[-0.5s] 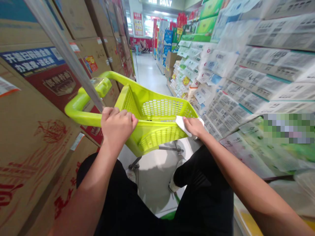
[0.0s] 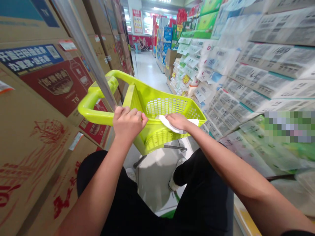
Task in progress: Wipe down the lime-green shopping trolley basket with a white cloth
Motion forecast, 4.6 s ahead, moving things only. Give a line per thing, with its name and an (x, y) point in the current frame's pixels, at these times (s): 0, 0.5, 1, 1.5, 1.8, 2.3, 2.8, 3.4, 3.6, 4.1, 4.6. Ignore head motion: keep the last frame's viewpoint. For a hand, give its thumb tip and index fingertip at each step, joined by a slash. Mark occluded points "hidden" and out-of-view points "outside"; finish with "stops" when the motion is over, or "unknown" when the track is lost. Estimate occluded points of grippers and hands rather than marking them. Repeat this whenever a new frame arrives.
lime-green shopping trolley: (154, 115) (155, 113) (153, 116) (151, 114) (151, 115) (148, 114) (153, 109) (153, 106) stops
white cloth: (175, 125) (174, 128) (186, 123) (187, 125) (177, 125) (175, 127) (174, 126) (161, 134) (163, 137) (163, 134) (180, 133)
left hand: (143, 115)/(140, 122) (143, 119)/(141, 125) (136, 115)/(133, 122) (128, 115)/(125, 120) (132, 115)/(128, 121) (126, 115)/(120, 121) (124, 98)/(124, 102) (154, 121)/(153, 114) (157, 129)/(159, 124) (158, 123)/(159, 122) (163, 118)/(162, 118)
right hand: (164, 115)/(166, 122) (153, 117)/(158, 126) (179, 116)/(182, 123) (182, 116)/(183, 122) (165, 115)/(165, 120) (169, 120)/(172, 125) (179, 124)/(178, 126) (161, 123)/(157, 122) (160, 131)/(154, 118) (169, 121)/(174, 123) (180, 117)/(179, 112)

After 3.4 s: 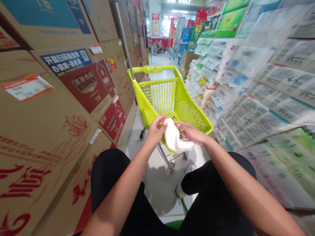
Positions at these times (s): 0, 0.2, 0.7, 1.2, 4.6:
white cloth: (175, 138) (177, 142) (179, 140) (195, 140) (185, 153)
left hand: (168, 124)/(167, 116) (171, 132)/(173, 127) (176, 128)/(176, 127) (179, 121)/(177, 122) unknown
right hand: (176, 126)/(171, 125) (174, 135)/(168, 121) (186, 126)/(191, 129) (197, 122)/(196, 117) (161, 142)/(168, 150)

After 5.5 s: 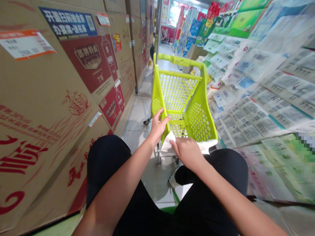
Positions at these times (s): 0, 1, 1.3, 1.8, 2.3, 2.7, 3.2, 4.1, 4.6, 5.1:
lime-green shopping trolley: (180, 108) (184, 107) (185, 107) (184, 105) (182, 100) (179, 101) (180, 99) (179, 101) (177, 101) (177, 99)
white cloth: (190, 146) (191, 144) (191, 145) (186, 138) (195, 123) (193, 119) (196, 115) (205, 103) (194, 118) (189, 118)
right hand: (171, 140)/(175, 145) (171, 141)/(176, 143) (189, 148)/(188, 143) (197, 132)/(197, 125) (211, 103)/(211, 108) (185, 122)/(184, 120) (182, 125)/(185, 128) (198, 108)/(197, 112) (185, 129)/(185, 129) (177, 124)/(177, 127)

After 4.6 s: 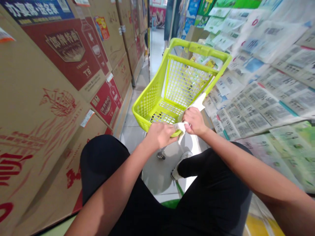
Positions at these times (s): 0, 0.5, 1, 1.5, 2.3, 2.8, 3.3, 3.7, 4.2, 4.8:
lime-green shopping trolley: (175, 92) (174, 90) (173, 88) (175, 90) (182, 95) (185, 94) (185, 94) (187, 95) (184, 96) (184, 95)
white cloth: (194, 110) (189, 110) (207, 90) (207, 96) (229, 95) (236, 100) (211, 108) (238, 90) (242, 95) (221, 101)
left hand: (177, 136)/(170, 134) (174, 131)/(166, 129) (174, 131)/(163, 129) (161, 127)/(153, 128) (150, 122)/(151, 120) (155, 119)/(147, 119) (158, 119)/(149, 120) (158, 118)/(153, 119) stops
right hand: (184, 124)/(185, 123) (175, 119)/(176, 122) (189, 96)/(191, 102) (192, 99)/(193, 101) (208, 101)/(209, 99) (218, 102)/(218, 94) (198, 117)/(201, 101) (213, 107)/(219, 94) (231, 96)/(233, 88) (202, 107)/(203, 97)

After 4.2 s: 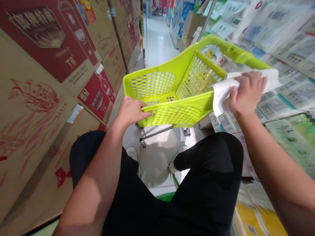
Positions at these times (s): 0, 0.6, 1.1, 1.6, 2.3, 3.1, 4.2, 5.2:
lime-green shopping trolley: (180, 88) (179, 88) (181, 86) (178, 90) (174, 84) (166, 82) (157, 86) (155, 86)
white cloth: (241, 87) (218, 93) (190, 105) (242, 84) (188, 109) (190, 117) (192, 117) (198, 118)
left hand: (151, 112)/(146, 112) (153, 111)/(147, 112) (153, 112)/(147, 113) (147, 114)/(143, 114) (167, 124)/(171, 109) (167, 121)/(166, 113) (174, 130)/(166, 119) (171, 132)/(165, 121)
right hand: (229, 88)/(231, 79) (198, 101)/(200, 90) (170, 113)/(172, 99) (231, 91)/(230, 83) (185, 119)/(179, 113) (192, 118)/(190, 112) (191, 118)/(191, 123) (185, 121)/(189, 126)

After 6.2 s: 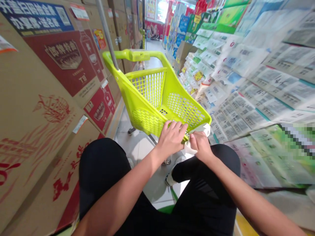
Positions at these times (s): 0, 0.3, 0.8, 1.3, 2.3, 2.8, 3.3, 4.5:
lime-green shopping trolley: (158, 102) (160, 105) (162, 102) (162, 104) (161, 103) (164, 101) (165, 102) (159, 105)
white cloth: (198, 136) (205, 135) (203, 112) (189, 119) (196, 119) (166, 114) (178, 115) (197, 119)
left hand: (186, 138)/(185, 128) (165, 116)/(162, 103) (172, 116)/(172, 108) (176, 126)/(182, 123) (155, 110)/(156, 102) (155, 106)/(153, 100) (159, 105)/(155, 100) (153, 104)/(152, 98)
right hand: (189, 136)/(190, 145) (202, 131)/(203, 140) (210, 107)/(211, 117) (189, 112)/(190, 119) (197, 111)/(197, 117) (164, 108)/(163, 110) (177, 106)/(174, 107) (201, 110)/(196, 113)

